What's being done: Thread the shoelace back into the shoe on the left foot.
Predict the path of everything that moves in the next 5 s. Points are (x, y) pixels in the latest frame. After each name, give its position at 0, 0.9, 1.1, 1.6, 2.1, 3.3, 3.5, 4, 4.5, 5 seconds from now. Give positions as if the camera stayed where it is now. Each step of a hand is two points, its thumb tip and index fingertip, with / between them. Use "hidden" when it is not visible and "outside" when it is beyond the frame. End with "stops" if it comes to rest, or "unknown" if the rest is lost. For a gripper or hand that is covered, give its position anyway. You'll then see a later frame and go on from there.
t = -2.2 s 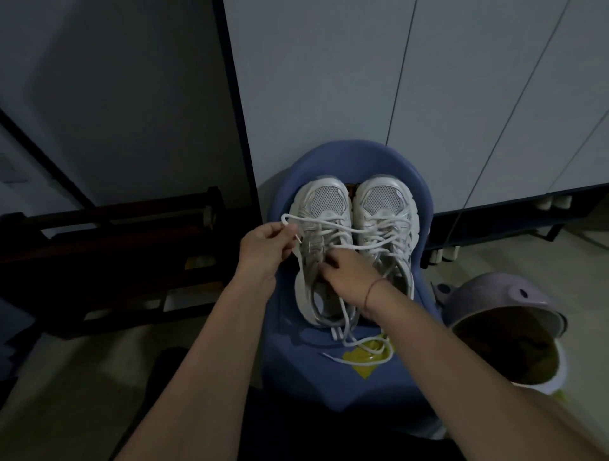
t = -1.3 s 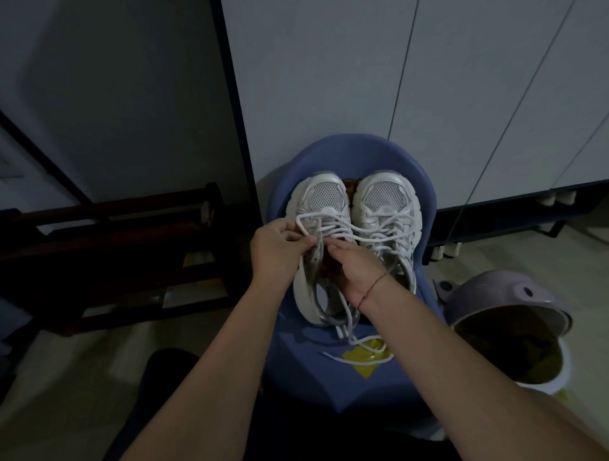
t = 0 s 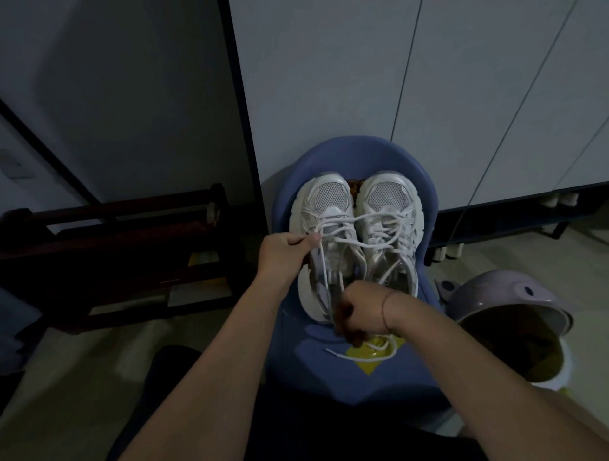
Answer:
white shoelace: (329, 238) (329, 238) (329, 239) (325, 254) (324, 249) (348, 234) (347, 237) (348, 239) (334, 234) (332, 231)
left hand: (319, 234)/(321, 242) (318, 233)/(321, 243) (317, 233)/(320, 244) (316, 234)/(319, 247) (317, 232)/(317, 249) (321, 211)/(326, 201) (352, 234)/(362, 246) (328, 225)/(331, 211) (325, 240)/(332, 254) (321, 233)/(328, 230)
right hand: (343, 330)/(344, 337) (326, 301)/(333, 313) (318, 253)/(319, 273) (329, 328)/(336, 341) (317, 268)/(322, 277) (375, 222)/(378, 245) (353, 231)/(348, 254) (354, 228)/(357, 249) (333, 276)/(320, 276) (341, 250)/(332, 254)

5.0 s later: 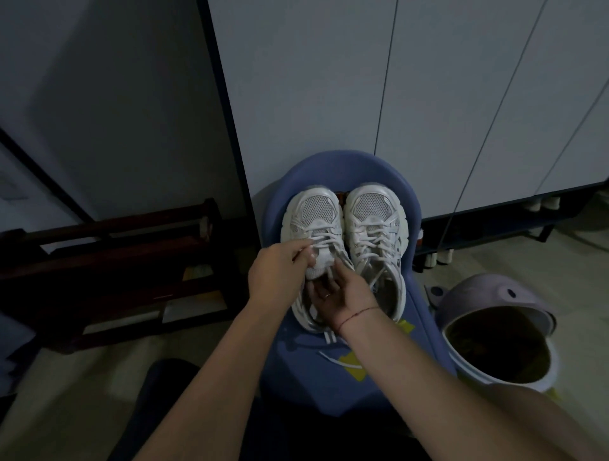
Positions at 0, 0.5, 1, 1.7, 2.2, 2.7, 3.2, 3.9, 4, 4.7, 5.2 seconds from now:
white shoelace: (318, 241) (316, 239) (319, 241) (319, 241) (312, 247) (311, 244) (337, 241) (333, 242) (338, 242) stops
left hand: (307, 244)/(314, 241) (306, 243)/(310, 240) (314, 242)/(315, 241) (309, 240)/(312, 242) (326, 252)/(350, 263) (327, 260)/(344, 262) (327, 261)/(334, 265) (332, 264)/(336, 266) (333, 264)/(335, 266) (333, 264)/(336, 266) (331, 259)/(346, 270)
right hand: (328, 259)/(318, 263) (331, 262)/(321, 257) (329, 262)/(321, 260) (328, 261)/(324, 262) (336, 249)/(357, 276) (322, 241)/(326, 243) (426, 214)/(426, 227) (405, 215)/(403, 220) (420, 219)/(421, 223) (402, 226)/(400, 228) (347, 280)/(342, 287)

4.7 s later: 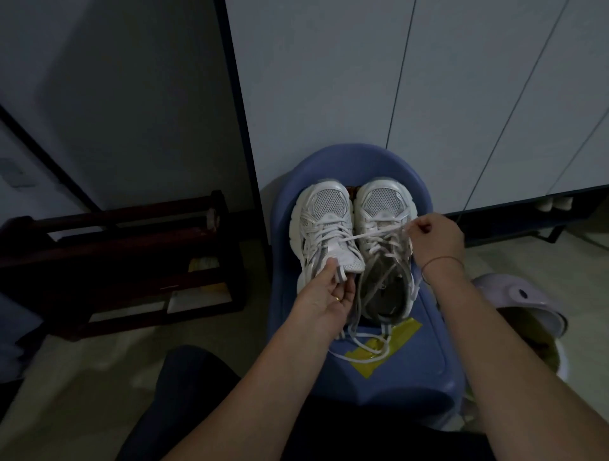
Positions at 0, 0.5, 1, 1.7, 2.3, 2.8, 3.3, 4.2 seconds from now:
white shoelace: (346, 238) (350, 240) (360, 248) (361, 244) (350, 245) (347, 247) (345, 243) (338, 240)
left hand: (343, 260)/(347, 261) (341, 255)/(357, 266) (345, 258)/(359, 273) (324, 244)/(337, 263) (328, 245)/(340, 262) (329, 256)/(342, 281) (322, 253)/(344, 268) (337, 253)/(349, 261)
right hand: (414, 223)/(411, 225) (357, 276)/(352, 283) (402, 234)/(398, 222) (411, 221)/(408, 219) (366, 239)/(366, 240) (357, 243)/(355, 246) (353, 247)/(349, 246) (348, 236)/(345, 236)

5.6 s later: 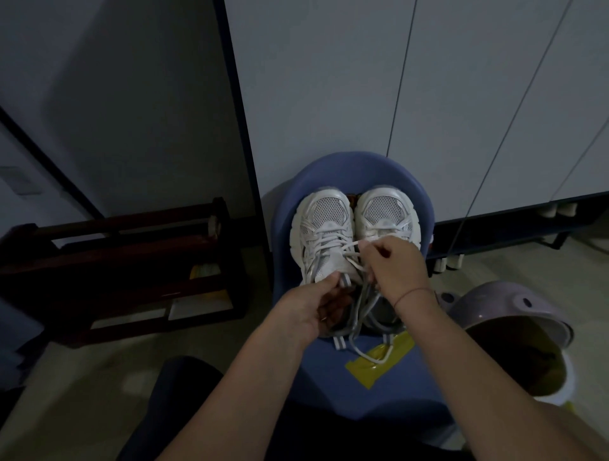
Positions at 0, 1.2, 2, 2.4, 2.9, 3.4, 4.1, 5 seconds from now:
white shoelace: (343, 248) (357, 251) (342, 251) (344, 252) (327, 249) (319, 249) (317, 240) (324, 245)
left hand: (345, 274)/(348, 283) (317, 246)/(319, 248) (303, 245)/(304, 246) (329, 254)/(323, 250) (282, 233)/(279, 240) (275, 234)/(292, 248) (285, 243)/(295, 252) (296, 243)/(308, 266)
right hand: (359, 238)/(362, 261) (349, 262)/(333, 258) (349, 262)/(337, 260) (349, 261)/(334, 260) (348, 261)/(338, 261) (349, 261)/(337, 260) (344, 255)/(324, 246) (340, 268)/(343, 278)

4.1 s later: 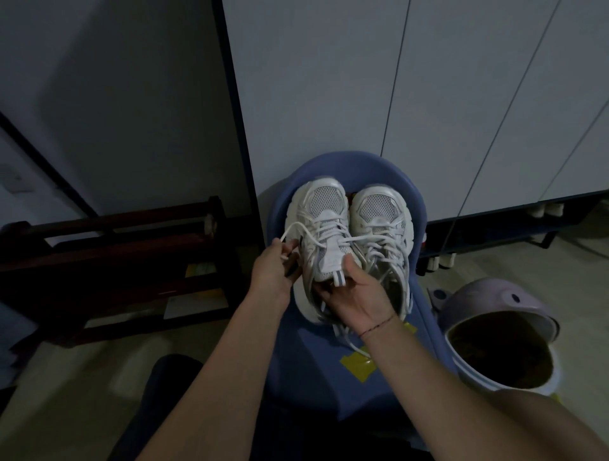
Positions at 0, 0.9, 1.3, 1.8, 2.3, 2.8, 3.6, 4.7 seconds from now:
white shoelace: (312, 238) (319, 241) (321, 239) (321, 240) (311, 232) (318, 238) (317, 239) (327, 256)
left hand: (280, 240)/(290, 249) (292, 239)/(303, 262) (289, 245)/(301, 261) (309, 251)/(313, 269) (284, 238)/(296, 244) (305, 255)/(304, 245) (327, 258)/(311, 254) (311, 253)/(318, 257)
right hand: (338, 252)/(319, 243) (334, 264)/(337, 274) (365, 216)/(361, 225) (314, 249)/(310, 249) (317, 242)/(319, 249) (314, 258)/(319, 272) (326, 257)/(316, 255) (361, 339)/(366, 341)

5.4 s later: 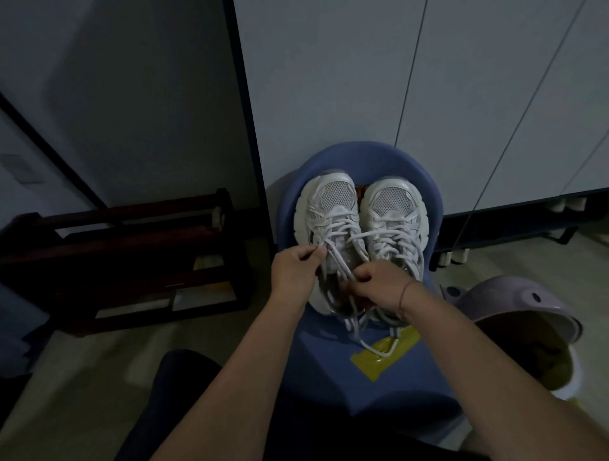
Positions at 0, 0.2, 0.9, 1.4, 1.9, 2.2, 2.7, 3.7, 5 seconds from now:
white shoelace: (338, 251) (338, 250) (337, 250) (335, 250) (344, 240) (345, 240) (361, 242) (361, 241) (350, 239)
left hand: (321, 247)/(326, 248) (321, 247)/(325, 249) (320, 248)/(328, 253) (321, 247)/(329, 249) (330, 246)/(326, 247) (337, 240)/(338, 240) (347, 250)/(361, 266) (347, 252)/(363, 268) (350, 249)/(366, 246)
right hand: (338, 284)/(362, 290) (343, 284)/(348, 268) (335, 278)/(330, 292) (331, 307)/(334, 322) (359, 237)/(356, 224) (350, 243)/(359, 263) (399, 209)/(389, 210) (381, 225)/(373, 230) (360, 239)/(371, 252)

